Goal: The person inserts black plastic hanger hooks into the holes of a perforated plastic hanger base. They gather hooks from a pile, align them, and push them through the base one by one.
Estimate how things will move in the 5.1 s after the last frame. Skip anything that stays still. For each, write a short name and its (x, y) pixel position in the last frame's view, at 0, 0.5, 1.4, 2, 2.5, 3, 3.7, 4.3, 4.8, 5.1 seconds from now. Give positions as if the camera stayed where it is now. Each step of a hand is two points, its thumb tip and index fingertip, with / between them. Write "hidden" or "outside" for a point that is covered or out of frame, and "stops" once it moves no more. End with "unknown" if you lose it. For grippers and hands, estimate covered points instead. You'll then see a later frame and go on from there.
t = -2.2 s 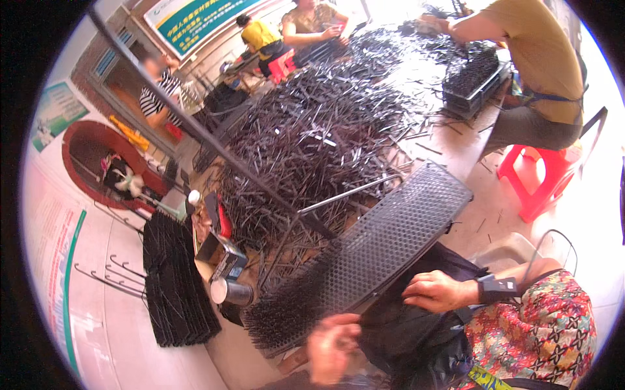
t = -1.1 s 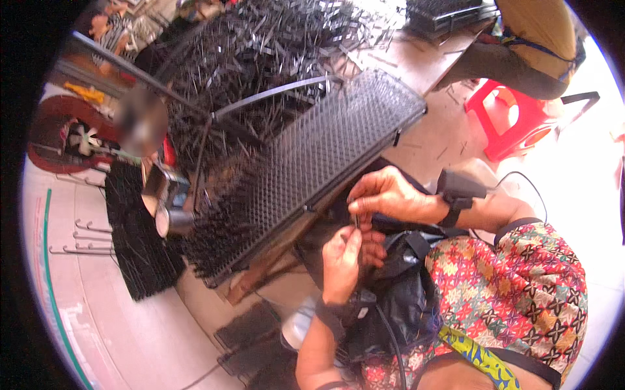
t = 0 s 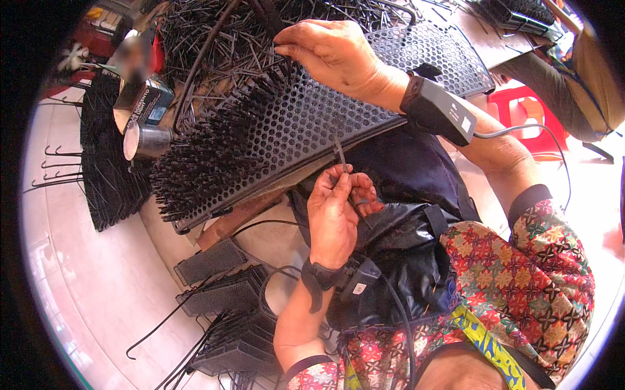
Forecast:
thin black plastic stick: (348, 177) (356, 181) (360, 201) (378, 190) (357, 45) (321, 58) hidden hidden hidden hidden
left hand: (343, 175)/(350, 169) (352, 177)/(356, 169) (347, 180)/(363, 163) (384, 190)/(389, 187) (391, 197)/(387, 176) (384, 197)/(385, 184) (376, 199)/(378, 189) (468, 82)/(456, 55) outside (334, 19)/(318, 17)
right hand: (278, 54)/(277, 43) (286, 95)/(305, 82) (284, 71)/(286, 60) (366, 173)/(365, 163) (352, 23)/(356, 13) (336, 62)/(326, 48) (311, 65)/(312, 61) (484, 20)/(483, 18) (465, 45)/(464, 46) (469, 47)/(470, 48)

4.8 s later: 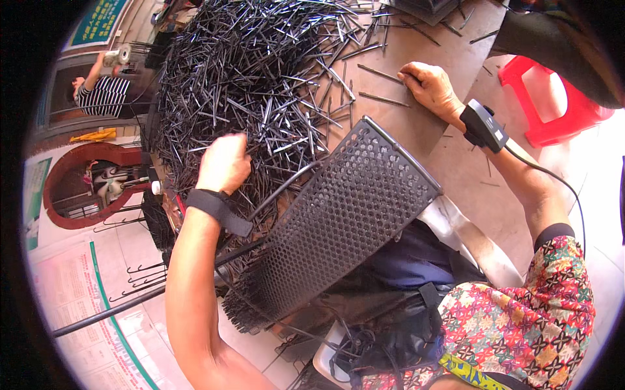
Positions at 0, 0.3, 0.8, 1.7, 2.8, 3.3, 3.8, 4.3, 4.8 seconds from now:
bundle of black plastic sticks: hidden hidden hidden hidden hidden (352, 104) (352, 119) (327, 92) (205, 119)
left hand: (242, 157)/(240, 152) (274, 152)/(265, 154) (291, 126)/(281, 116) (329, 116)/(335, 50) (336, 119)/(314, 68) (340, 126)/(324, 74) (341, 148)/(336, 99) (318, 112)/(311, 85) (192, 94)/(184, 94)
right hand: (399, 75)/(400, 72) (403, 77)/(406, 75) (408, 73)/(409, 69) (410, 75)/(411, 71) (410, 73)/(412, 70) (409, 72)/(411, 70) (414, 72)/(416, 69) (412, 67)/(421, 45) (333, 89)/(337, 84)

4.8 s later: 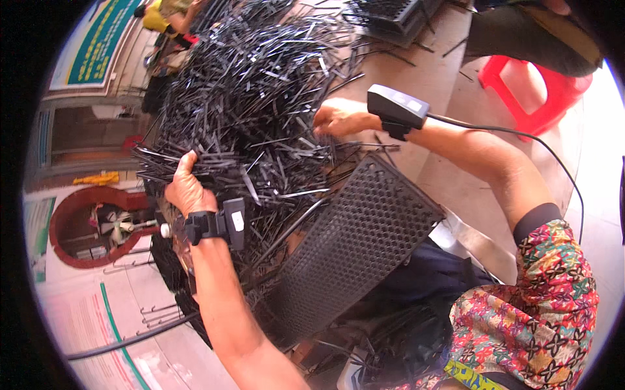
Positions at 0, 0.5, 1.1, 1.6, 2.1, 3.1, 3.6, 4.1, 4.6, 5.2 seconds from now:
bundle of black plastic sticks: (207, 172) (211, 168) (229, 169) (236, 173) (232, 173) (242, 179) (280, 281) (352, 323) (353, 329) (349, 325)
left hand: (193, 151)/(186, 150) (206, 147)/(212, 145) (207, 151)/(206, 150) (203, 158)/(207, 155) (200, 161)/(203, 158) (221, 154)/(223, 148) (266, 279)/(253, 243) (368, 334)/(362, 309) (371, 344)/(358, 310) (365, 339)/(356, 309)
right hand: (314, 134)/(318, 128) (224, 180)/(238, 159) (229, 178)/(242, 159) (268, 196)/(265, 178) (277, 173)/(286, 170) (259, 172)/(254, 152) (335, 193)/(338, 202) (324, 288)/(323, 283) (315, 304)/(311, 299) (298, 285)/(303, 284)

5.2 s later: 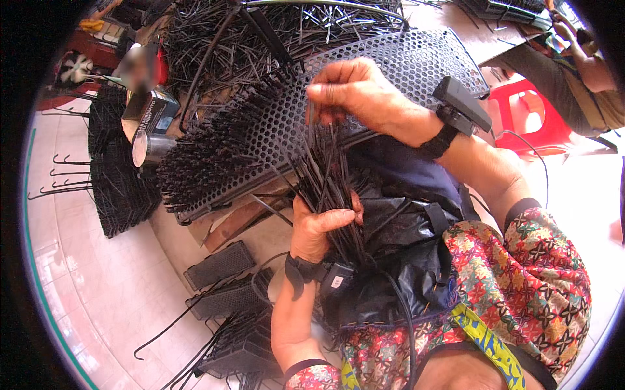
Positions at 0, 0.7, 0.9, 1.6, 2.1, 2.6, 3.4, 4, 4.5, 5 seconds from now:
bundle of black plastic sticks: (329, 193) (330, 193) (331, 192) (335, 181) (339, 184) (334, 188) (338, 185) stops
thin black plastic stick: (311, 122) (298, 72) (286, 74) hidden hidden hidden hidden hidden hidden hidden
thin black plastic stick: hidden hidden hidden hidden hidden (342, 136) (289, 62) hidden hidden hidden
thin black plastic stick: hidden hidden hidden hidden hidden hidden hidden hidden (345, 103) (312, 57)
left hand: (351, 216)/(343, 177) (357, 205)/(341, 167) (357, 204)/(339, 164) (356, 192)/(339, 155) (358, 199)/(342, 158) (354, 203)/(340, 162) (364, 198)/(346, 158) (361, 195)/(343, 157) (363, 196)/(343, 156) (363, 203)/(345, 160)
right hand: (308, 91)/(309, 99) (296, 57)/(293, 47) (299, 78)/(298, 70) (291, 67)/(289, 59) (338, 104)/(358, 86) (335, 105)/(333, 95) (287, 56)/(279, 47) (342, 99)/(340, 96) (352, 66)/(346, 62) (312, 48)/(310, 41)

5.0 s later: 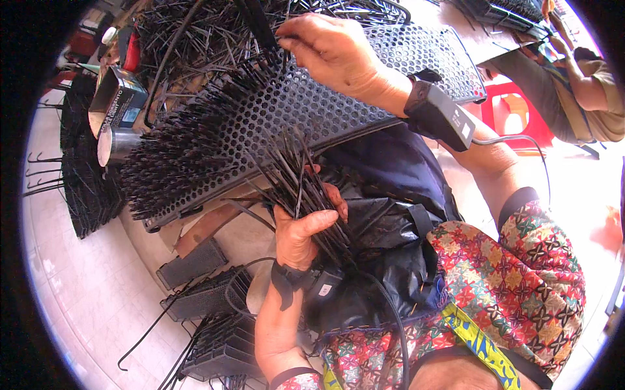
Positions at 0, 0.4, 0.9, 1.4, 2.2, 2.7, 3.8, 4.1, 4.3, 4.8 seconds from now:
thin black plastic stick: hidden hidden (310, 68) (285, 55) hidden hidden hidden hidden hidden hidden
left hand: (334, 219)/(316, 169) (333, 218)/(317, 170) (332, 217)/(317, 168) (335, 222)/(321, 171) (326, 205)/(314, 178) (342, 214)/(323, 170) (341, 216)/(323, 171) (344, 211)/(323, 171) stops
right hand: (285, 48)/(284, 40) (292, 117)/(296, 107) (318, 39)/(315, 32) (283, 44)/(281, 33) (331, 219)/(310, 196) (294, 51)/(296, 24) (276, 104)/(269, 80) (291, 152)/(288, 135) (298, 146)/(294, 133) (238, 56)/(242, 43)

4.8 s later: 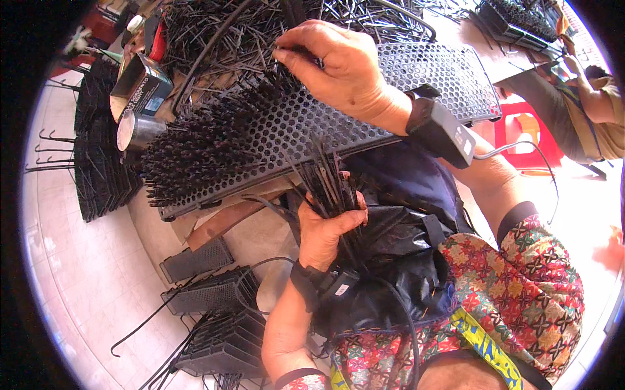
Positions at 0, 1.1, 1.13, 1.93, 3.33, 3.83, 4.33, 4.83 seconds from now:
thin black plastic stick: hidden (322, 151) (322, 144) (301, 74) hidden hidden hidden hidden
right hand: (279, 58)/(283, 46) (323, 130)/(323, 133) (323, 124)/(322, 127) (307, 60)/(304, 51) (304, 140)/(304, 117) (302, 64)/(302, 53) (281, 102)/(264, 90) (320, 151)/(317, 129)

